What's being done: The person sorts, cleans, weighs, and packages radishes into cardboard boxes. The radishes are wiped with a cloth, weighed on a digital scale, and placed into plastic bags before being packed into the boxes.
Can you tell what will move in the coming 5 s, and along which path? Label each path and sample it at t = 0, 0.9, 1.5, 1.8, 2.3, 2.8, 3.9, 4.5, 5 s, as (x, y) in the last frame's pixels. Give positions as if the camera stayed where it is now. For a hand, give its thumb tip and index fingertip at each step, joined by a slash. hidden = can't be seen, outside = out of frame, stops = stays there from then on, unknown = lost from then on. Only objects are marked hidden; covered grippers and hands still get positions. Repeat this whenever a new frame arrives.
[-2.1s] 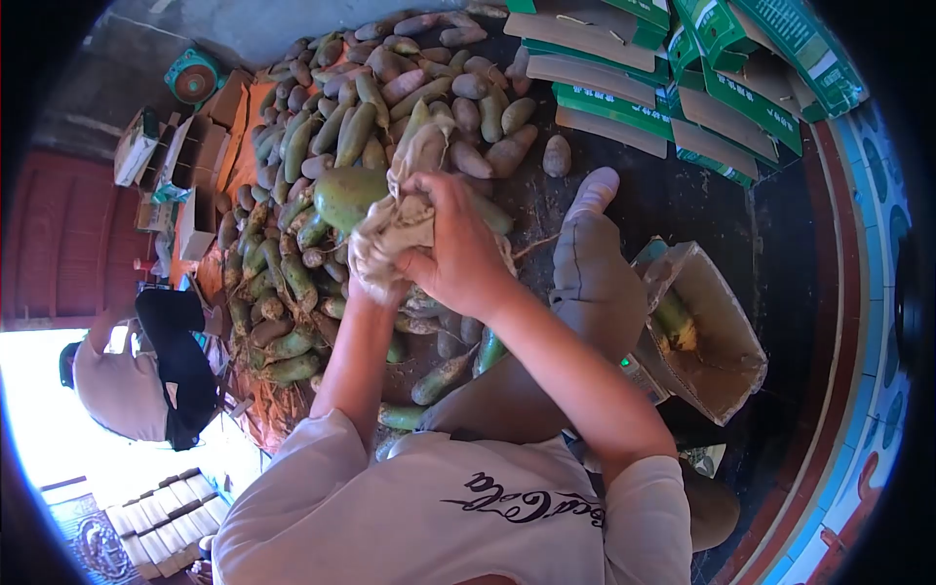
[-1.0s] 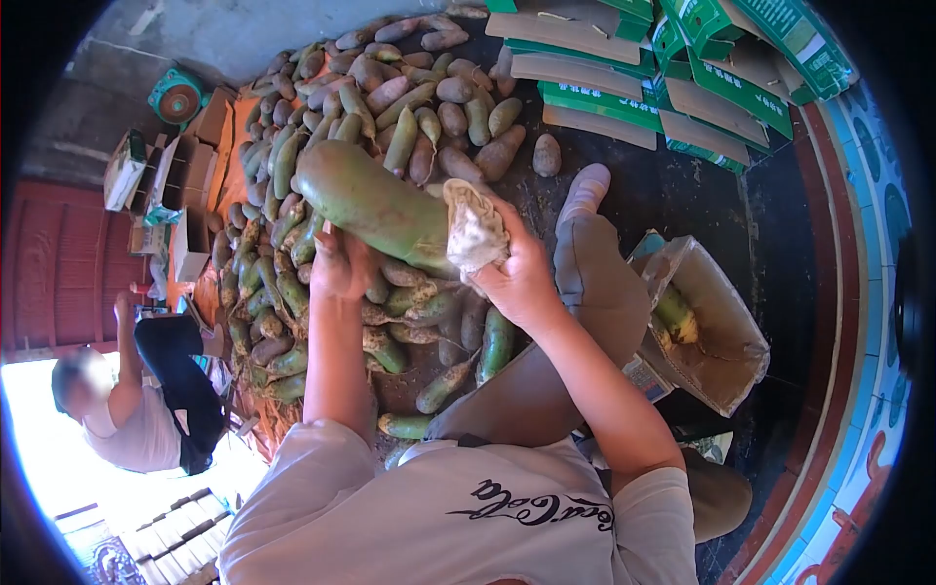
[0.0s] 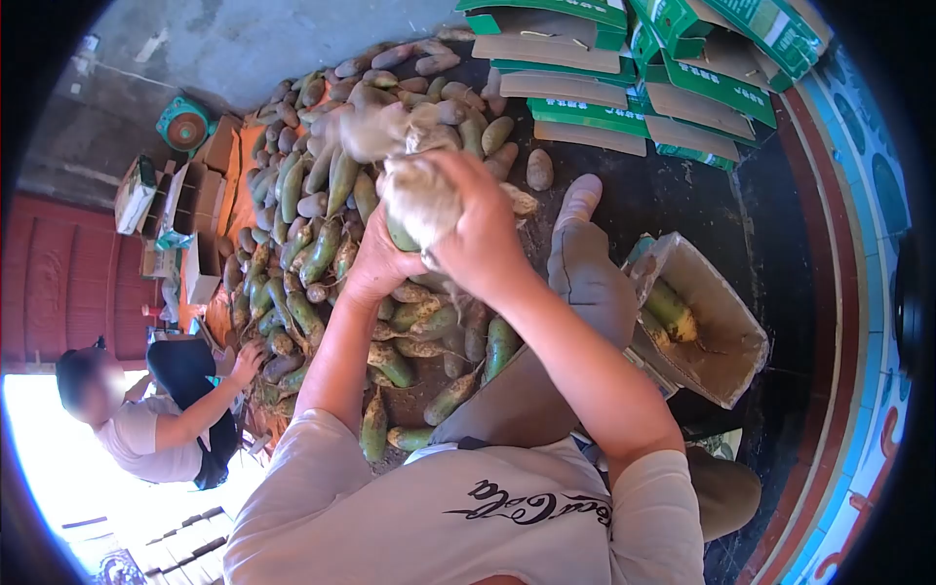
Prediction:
beige wiping cloth: (412, 183) (578, 396) (588, 423) (588, 423) (588, 423) hidden hidden (602, 394) (392, 236)
large smooth green radish: (402, 227) (513, 181) (734, 318) (727, 323) (669, 297) (670, 314) stops
large green radish with mottled white tip: (389, 363) (389, 363) (389, 363) (389, 363) (389, 363) (389, 363) (400, 285) (420, 257) (361, 204)
left hand: (451, 259)/(431, 185) (533, 194)/(509, 109) (709, 254)/(709, 252) (685, 262)/(687, 261) (425, 197)/(432, 187) (370, 364)/(354, 365) (370, 278)/(392, 270) (404, 250)/(416, 243) (406, 220)/(415, 203)
right hand: (428, 196)/(425, 154) (611, 420)/(615, 395) (717, 374)/(745, 323) (733, 369)/(750, 317) (681, 332)/(692, 295) (692, 316)/(700, 288) (569, 419)/(574, 402) (615, 392)/(615, 377) (425, 274)/(435, 228)

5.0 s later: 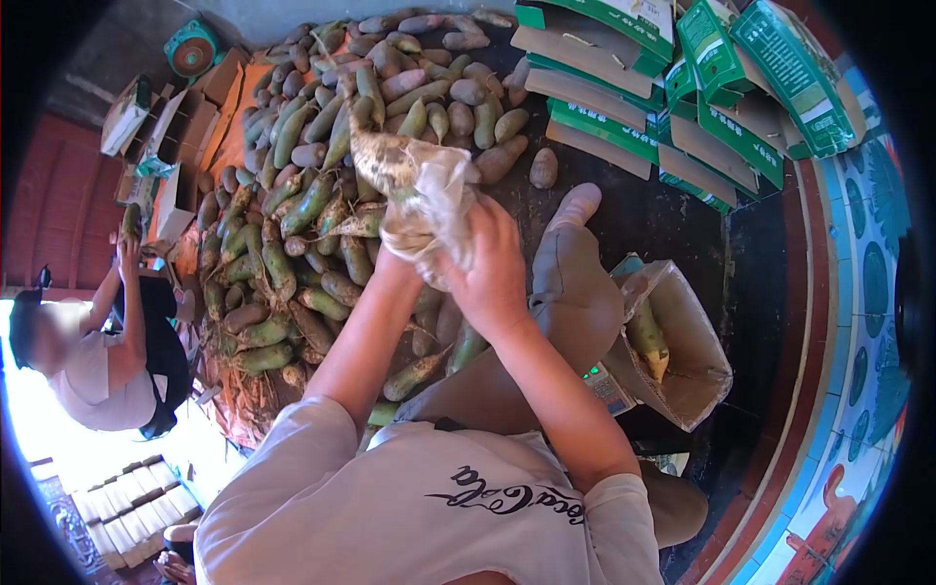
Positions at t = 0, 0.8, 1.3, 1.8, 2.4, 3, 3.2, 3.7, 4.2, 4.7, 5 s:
beige wiping cloth: (430, 208) (529, 206) (532, 216) (529, 220) (528, 232) (518, 243) (518, 240) (511, 254) (518, 249) (528, 244) (509, 193)
large green radish with mottled white tip: (388, 165) (471, 226) (480, 259) (456, 233) (424, 190) (424, 204) (425, 204) (425, 210) (436, 217) (393, 182) (420, 214)
left hand: (428, 192)/(438, 177) (492, 278)/(474, 218) (479, 305)/(495, 252) (443, 233)/(474, 212) (430, 172)/(431, 165) (430, 177)/(430, 173) (439, 186)/(427, 174) (433, 189)/(424, 177) (437, 189)/(438, 186) (425, 198)/(440, 184) (433, 197)/(438, 181)
right hand: (441, 252)/(464, 209) (514, 184)/(503, 176) (527, 185)/(505, 179) (514, 201)/(495, 195) (465, 262)/(488, 235) (475, 266)/(492, 236) (480, 260)/(495, 232) (483, 270)/(490, 236) (492, 262)/(500, 231) (449, 275)/(458, 245) (484, 207)/(491, 203)

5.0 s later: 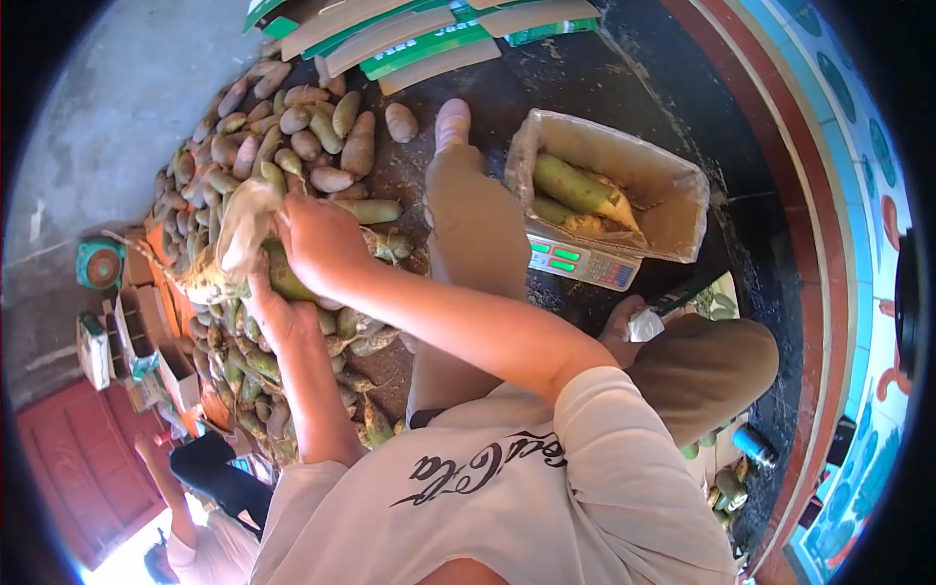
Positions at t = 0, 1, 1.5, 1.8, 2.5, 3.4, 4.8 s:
beige wiping cloth: (249, 227) hidden hidden hidden hidden hidden (397, 359)
large green radish with mottled white tip: (263, 273) (305, 226) (562, 352) (615, 297) (570, 215) (588, 210) (588, 210)
left hand: (255, 257)/(261, 236) (360, 267)/(295, 194) (531, 364)/(565, 322) (585, 304)/(618, 248) (538, 231)/(546, 215) (523, 209)/(529, 182) (319, 287)/(319, 282)
right hand: (280, 235)/(289, 224) (455, 412)/(463, 402) (581, 380)/(567, 356) (649, 336)/(661, 289) (609, 235)/(606, 201) (623, 205)/(629, 184) (711, 246)/(706, 247)

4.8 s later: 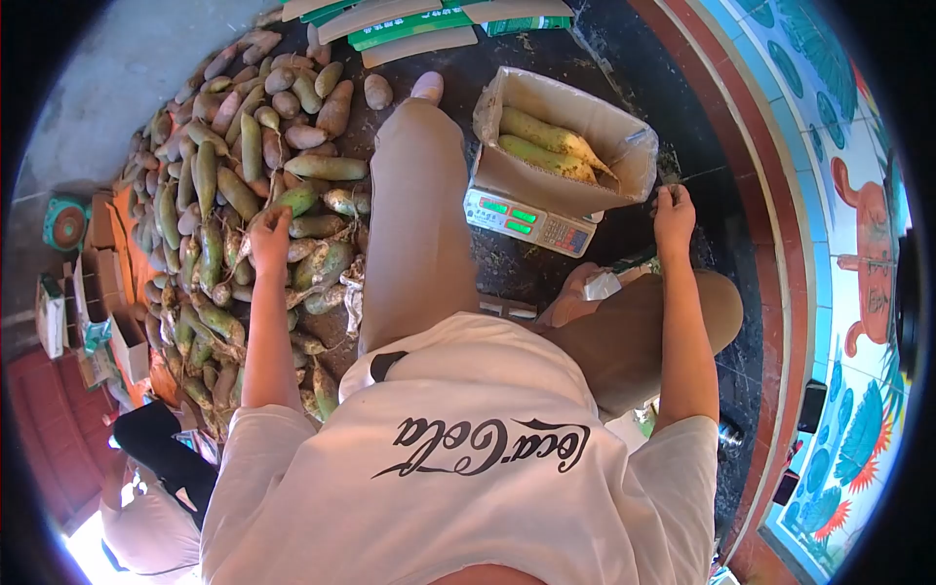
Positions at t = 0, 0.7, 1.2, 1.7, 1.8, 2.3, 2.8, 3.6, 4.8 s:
large green radish with mottled white tip: (544, 159) (544, 159) (544, 159) (544, 159) (544, 159) (544, 159) (544, 159) (544, 159) (551, 135)
clear plastic bag: (565, 142) (565, 142) (566, 141) (565, 137) (566, 134) (588, 123) (602, 115) (583, 126) (559, 111)
left hand: (285, 210)/(285, 208) (279, 108)/(279, 103) (468, 76)/(451, 74) (483, 85)/(479, 88) (481, 74)/(478, 75) (544, 56)/(541, 63) (563, 37)/(559, 45) (526, 65)/(520, 63) (468, 65)/(464, 56)
right hand: (662, 188)/(658, 192) (699, 148)/(701, 154) (647, 157)/(660, 143) (670, 145)/(665, 145) (670, 141)/(664, 140) (675, 119)/(671, 115) (688, 96)/(683, 91) (676, 135)/(676, 133) (583, 138)/(584, 123)

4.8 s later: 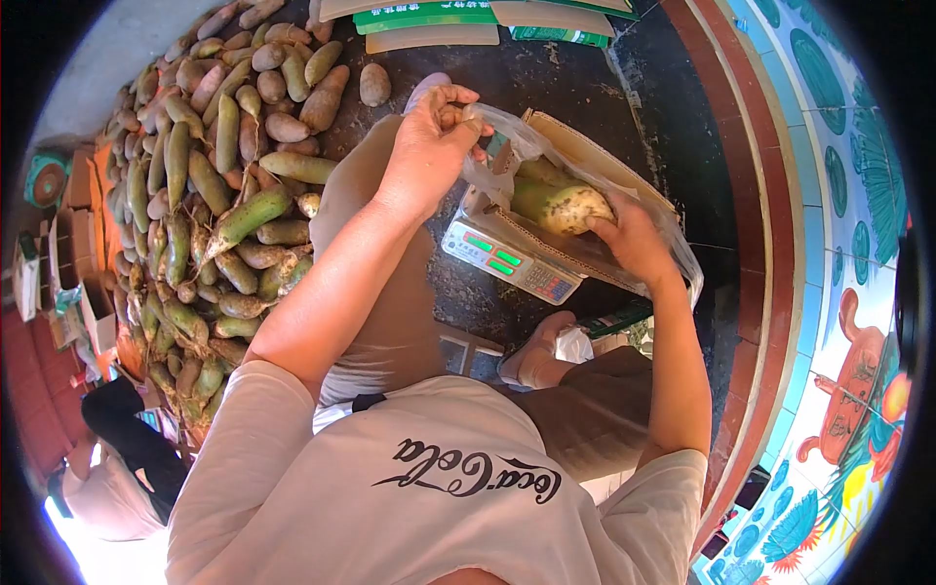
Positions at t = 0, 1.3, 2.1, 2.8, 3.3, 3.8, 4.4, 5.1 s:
short plump green radish: hidden (218, 320) (218, 320) (218, 320) (218, 320) (218, 320) (251, 326) (307, 243)
left hand: (479, 119)/(477, 101) (258, 302)/(255, 303) (283, 374)/(273, 379) (249, 355)/(235, 361) (232, 336)/(213, 323) (235, 337)/(233, 320) (259, 356)/(257, 330) (337, 273)/(360, 260)
right hand: (596, 223)/(601, 200) (501, 325)/(506, 310) (531, 337)/(539, 317) (536, 342)/(546, 322) (450, 235)/(463, 206) (362, 128)/(373, 102) (408, 213)/(420, 180) (412, 292)/(417, 257)

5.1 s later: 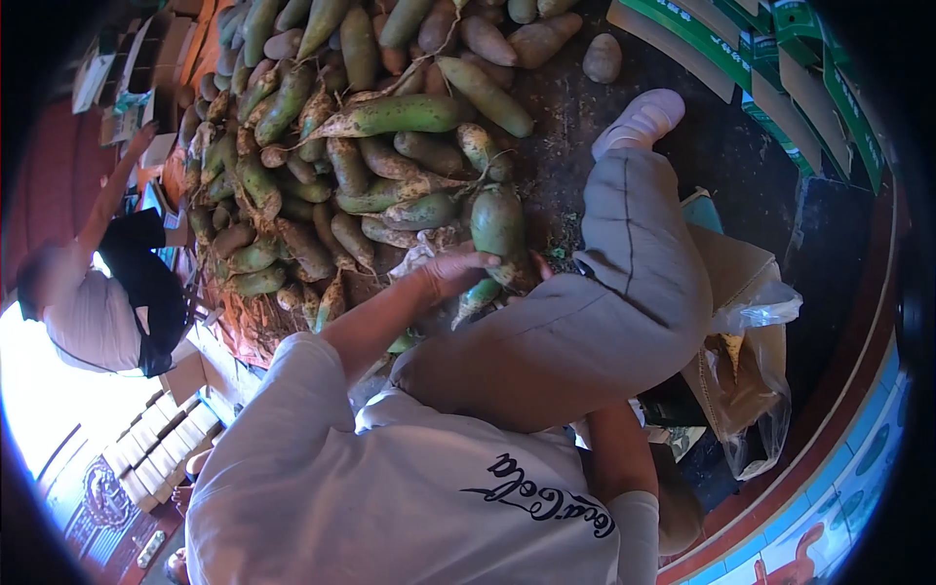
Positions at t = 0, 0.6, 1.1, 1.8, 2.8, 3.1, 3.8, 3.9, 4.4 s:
short plump green radish: (497, 227) (522, 252) (525, 255) (527, 257) (649, 397) (650, 442) (765, 453) (757, 433) (731, 376)
clear plastic bag: (753, 366) (753, 366) (753, 366) (753, 366) (753, 366) (753, 366) (748, 352) (741, 350) (737, 345)
left hand: (496, 262)/(515, 249) (493, 231)/(493, 224) (488, 239)/(486, 233) (493, 231)/(495, 225) (359, 155)/(361, 139) (378, 140)/(380, 99) (692, 379)/(718, 368) (682, 376)/(700, 364) (682, 377)/(695, 370)
right hand: (542, 306)/(564, 272) (544, 288)/(565, 254) (559, 300)/(582, 266) (563, 322)/(588, 287) (626, 379)/(600, 367) (612, 410)/(606, 384) (745, 444)/(757, 443) (743, 414)/(756, 416) (732, 371)/(737, 366)

